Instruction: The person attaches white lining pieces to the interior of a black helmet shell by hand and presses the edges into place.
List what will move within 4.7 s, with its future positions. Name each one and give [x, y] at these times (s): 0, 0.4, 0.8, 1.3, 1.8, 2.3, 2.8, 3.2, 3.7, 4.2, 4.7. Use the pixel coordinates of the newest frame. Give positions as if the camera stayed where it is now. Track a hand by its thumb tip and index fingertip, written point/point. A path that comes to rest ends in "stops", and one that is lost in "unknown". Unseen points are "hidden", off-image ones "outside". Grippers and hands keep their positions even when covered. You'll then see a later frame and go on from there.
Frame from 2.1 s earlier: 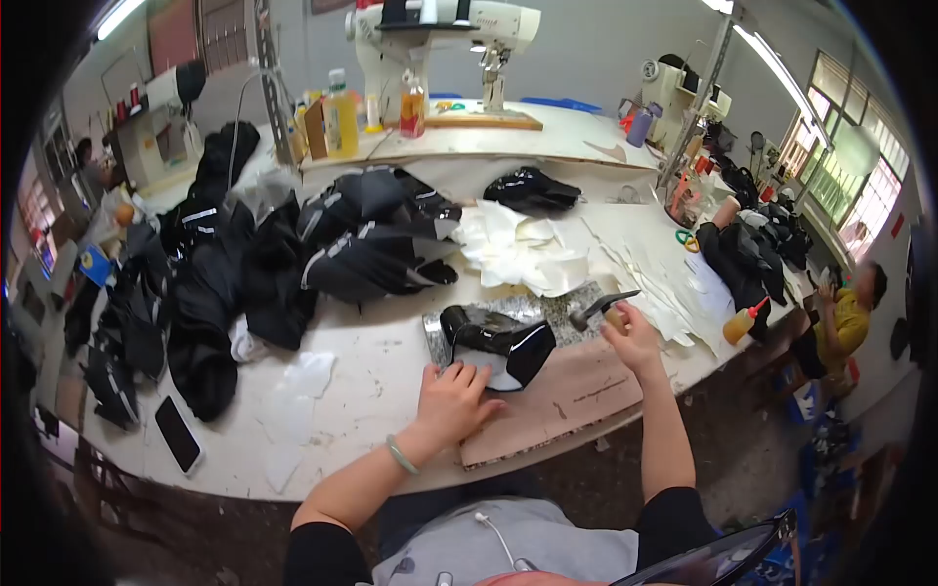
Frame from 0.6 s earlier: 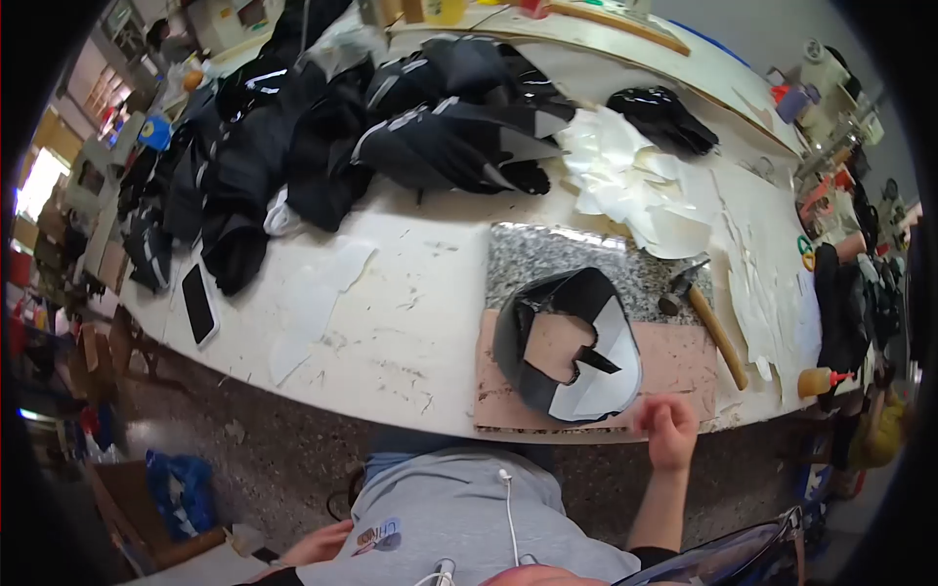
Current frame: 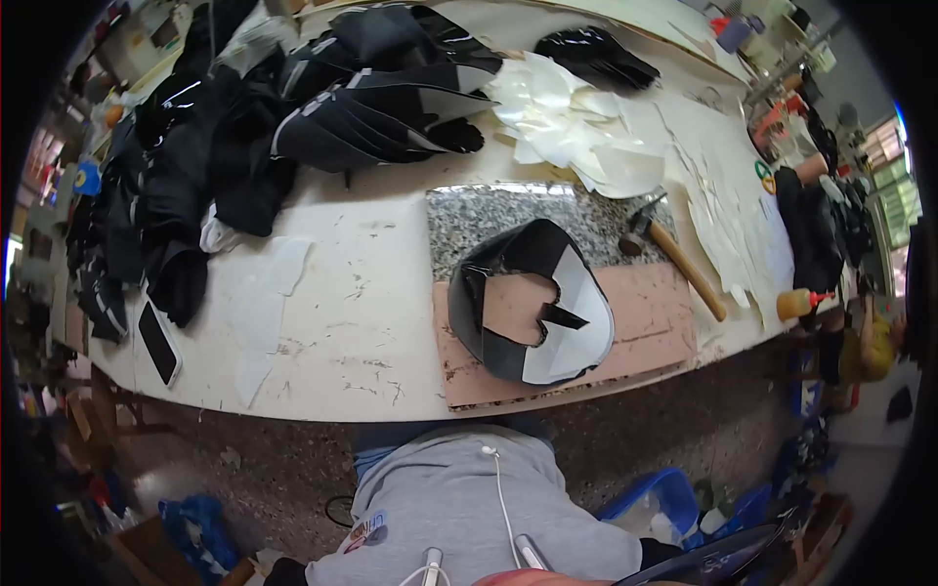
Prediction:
left hand: [351, 499]/[364, 503] [347, 505]/[358, 510] [355, 495]/[364, 499] [369, 503]/[377, 506] [341, 521]/[344, 515] [342, 541]/[345, 535] unknown
right hand: [558, 491]/[560, 493] [563, 506]/[564, 506] [571, 505]/[573, 504] [577, 501]/[579, 498] [577, 497]/[580, 494] [550, 518]/[551, 513] unknown

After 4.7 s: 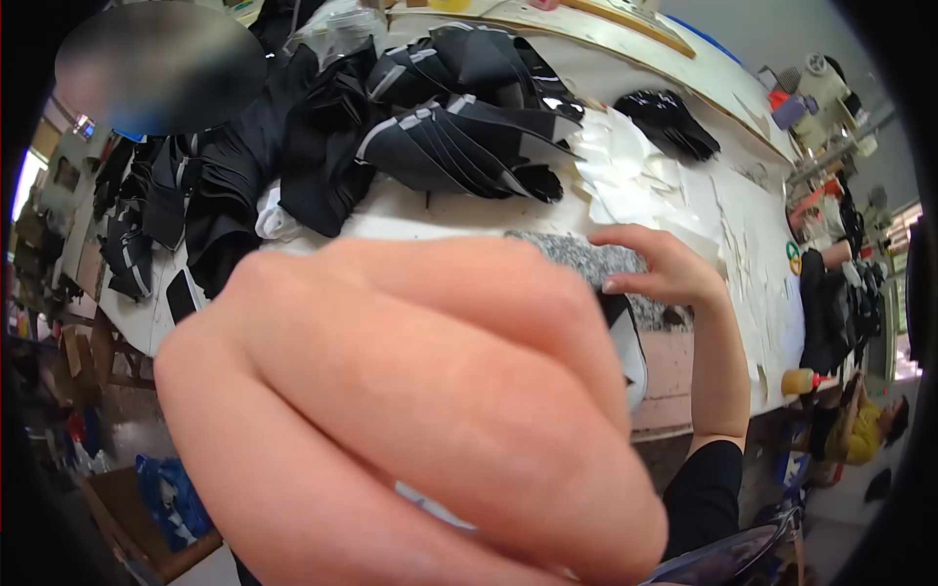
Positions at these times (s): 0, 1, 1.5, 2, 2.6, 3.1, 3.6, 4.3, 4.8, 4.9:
glossy black shell with white inner patch: [624, 346] [581, 348] [569, 361] [588, 377] [577, 353] [587, 352] [587, 352] [587, 352] [597, 358] [602, 366]
matte black fabric lining piece: hidden hidden hidden hidden hidden [211, 258] [176, 291] [681, 522] [771, 407] [728, 386]
left hand: outside [561, 340]/[559, 287] [528, 339]/[546, 325] [535, 381]/[546, 371] [511, 327]/[515, 296] [217, 262]/[206, 256] [153, 271]/[144, 264] [589, 572]/[657, 498] [563, 327]/[553, 313] [564, 320]/[572, 328]
right hand: [606, 276]/[596, 233] [579, 376]/[577, 353] [591, 370]/[580, 360] [588, 405]/[581, 396] [584, 344]/[582, 358] [592, 396]/[587, 397] [493, 473]/[493, 465] [709, 563]/[697, 458] [752, 398]/[757, 384] [696, 380]/[709, 373]

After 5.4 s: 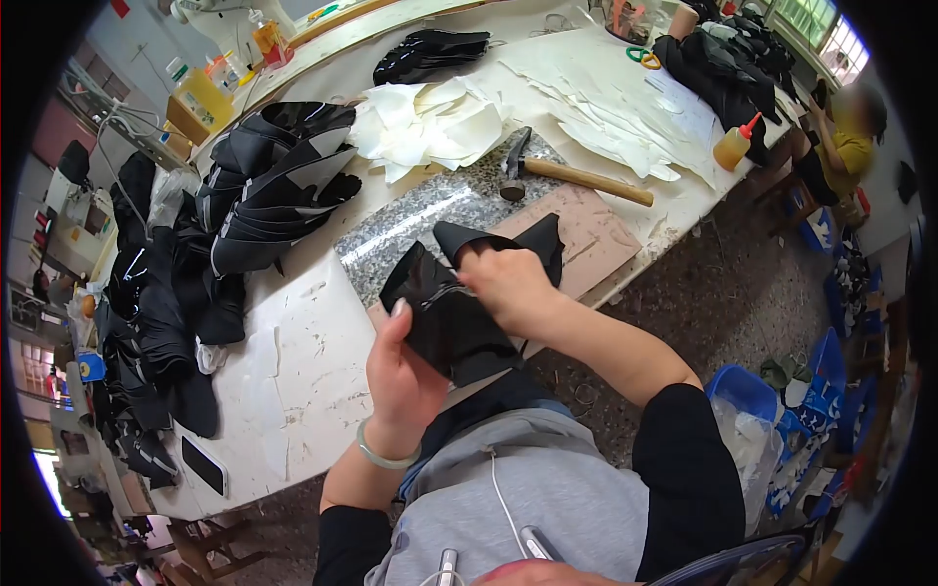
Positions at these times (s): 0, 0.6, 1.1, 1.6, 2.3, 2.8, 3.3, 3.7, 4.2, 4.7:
glossy black shell with white inner patch: [447, 315] [401, 267] [465, 221] [500, 222] [537, 227] [546, 229] [270, 317] [358, 437] [405, 320] [373, 378]
matte black fabric lining piece: [506, 246] [492, 172] [489, 213] [463, 211] [485, 206] [492, 210] [307, 257] [346, 319] [327, 322] [374, 322]
left hand: [400, 305]/[434, 273] [398, 289]/[392, 242] [467, 246]/[470, 230] [483, 239]/[491, 256] [520, 234]/[524, 237] [508, 238]/[513, 250] [266, 356]/[273, 318] [349, 322]/[361, 308] [370, 330]/[388, 320] [383, 339]/[399, 333]
right hand: [462, 310]/[478, 254] [481, 207]/[504, 146] [507, 256]/[496, 228] [544, 247]/[527, 221] [570, 261]/[560, 231] [576, 274]/[566, 234] [315, 386]/[282, 314] [397, 470]/[356, 418] [417, 333]/[410, 289] [401, 440]/[378, 389]

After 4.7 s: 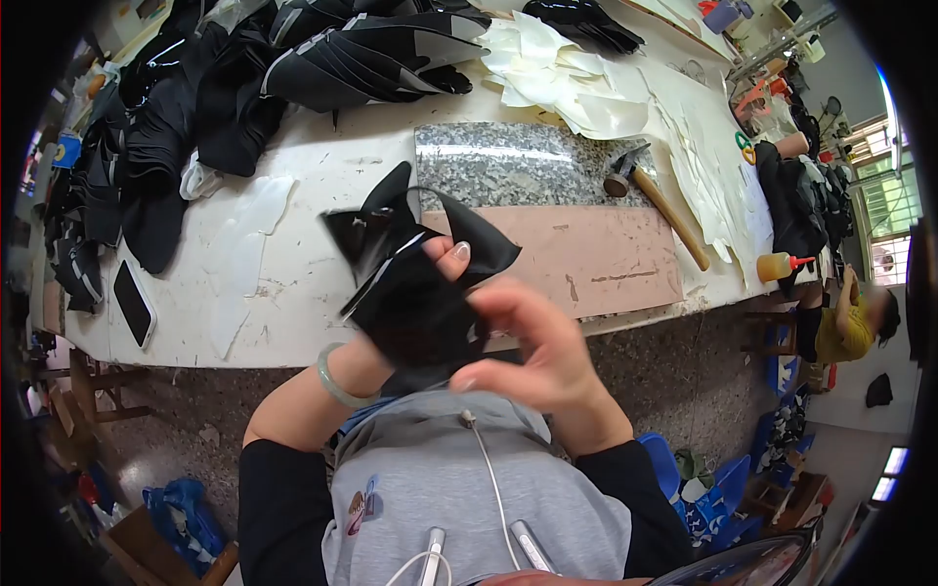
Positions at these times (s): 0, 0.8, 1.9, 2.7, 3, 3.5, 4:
glossy black shell with white inner patch: [410, 293] [476, 244] [463, 245] [469, 257] [483, 250] [470, 231] [483, 238]
matte black fabric lining piece: [466, 234] [424, 202] [424, 216] [428, 194] [452, 184] [448, 183] [526, 230]
left hand: [468, 259]/[485, 261] [448, 242]/[476, 245] [464, 271]/[476, 252] [455, 324]/[458, 281] [467, 306]/[471, 271] [453, 248]/[456, 247] [417, 171]/[458, 187]
right hand: [453, 389]/[454, 317] [528, 286]/[542, 236] [498, 283]/[515, 242] [486, 328]/[503, 276] [503, 320]/[514, 274] [497, 293]/[501, 248] [523, 213]/[525, 176]

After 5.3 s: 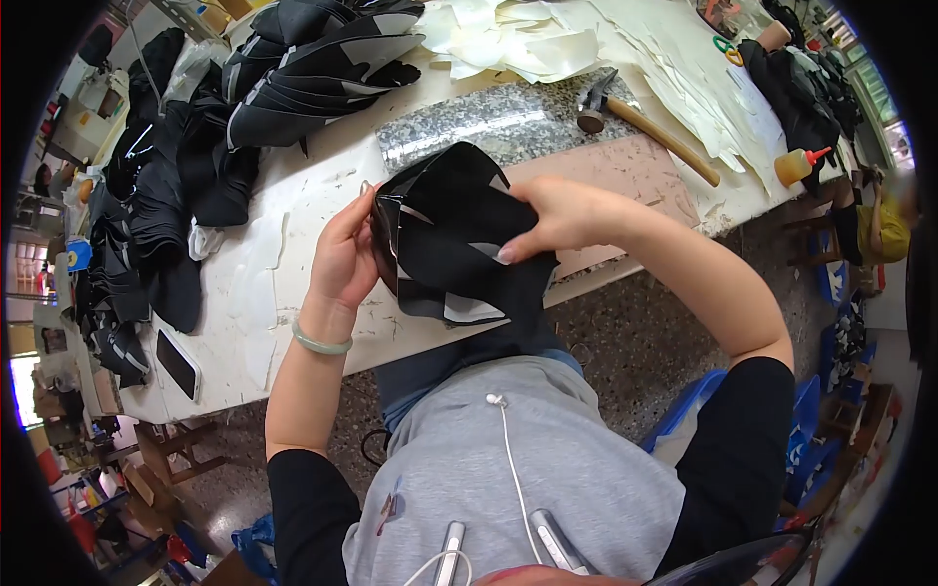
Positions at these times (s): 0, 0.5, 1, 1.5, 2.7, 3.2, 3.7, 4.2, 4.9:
glossy black shell with white inner patch: [440, 242] [446, 243] [469, 260] [450, 224] [448, 204] [445, 238] [468, 270] [469, 274] [523, 214]
matte black fabric lining piece: [469, 242] [480, 247] [527, 283] [516, 266] [495, 230] [502, 247] [479, 276] [488, 257] [514, 198]
left hand: [361, 189]/[386, 184] [368, 190]/[402, 175] [412, 228]/[429, 197] [396, 178]/[404, 170] [389, 182]/[409, 155] [403, 207]/[420, 183] [417, 230]/[406, 219] [414, 244]/[430, 226] [467, 217]/[445, 179]
right hand: [505, 253]/[509, 221] [523, 244]/[517, 238] [550, 292]/[562, 273] [510, 264]/[486, 234] [433, 151]/[454, 152] [456, 193]/[456, 188] [439, 226]/[463, 215] [451, 215]/[471, 210] [539, 181]/[539, 160]

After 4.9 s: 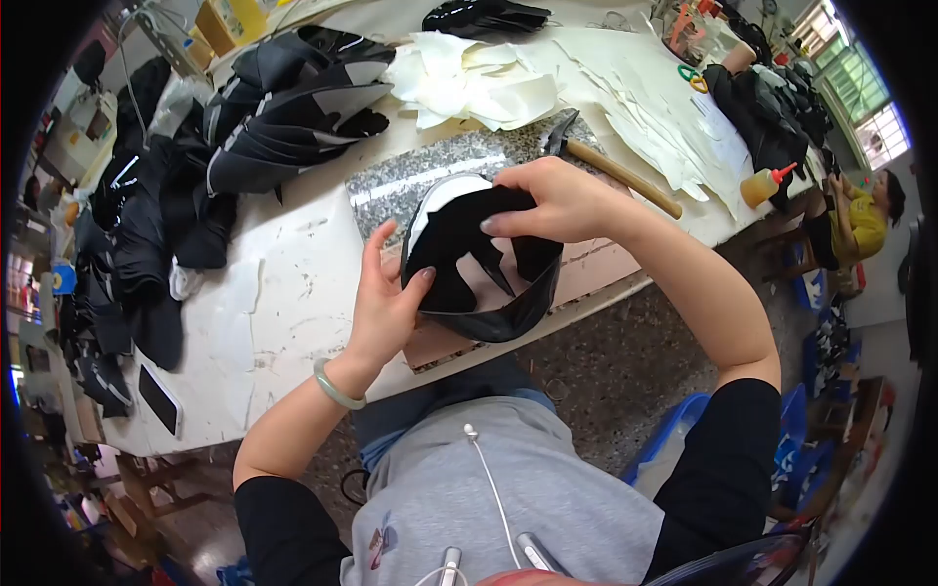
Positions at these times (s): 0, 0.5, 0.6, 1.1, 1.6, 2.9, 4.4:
glossy black shell with white inner patch: [481, 264] [470, 263] [466, 261] [476, 258] [481, 268] [510, 256] [462, 257]
matte black fabric lining piece: [472, 249] [464, 245] [460, 240] [472, 239] [479, 249] [497, 263] [454, 259]
left hand: [429, 268]/[408, 231] [419, 291]/[399, 244] [419, 293]/[409, 259] [425, 291]/[440, 254] [460, 228]/[467, 170] [462, 221]/[462, 196] [439, 208]/[455, 190]
right hand: [493, 232]/[495, 211] [465, 199]/[487, 201] [462, 192]/[487, 195] [461, 193]/[490, 195] [492, 209]/[507, 192] [525, 211]/[541, 199] [535, 198]/[551, 194]

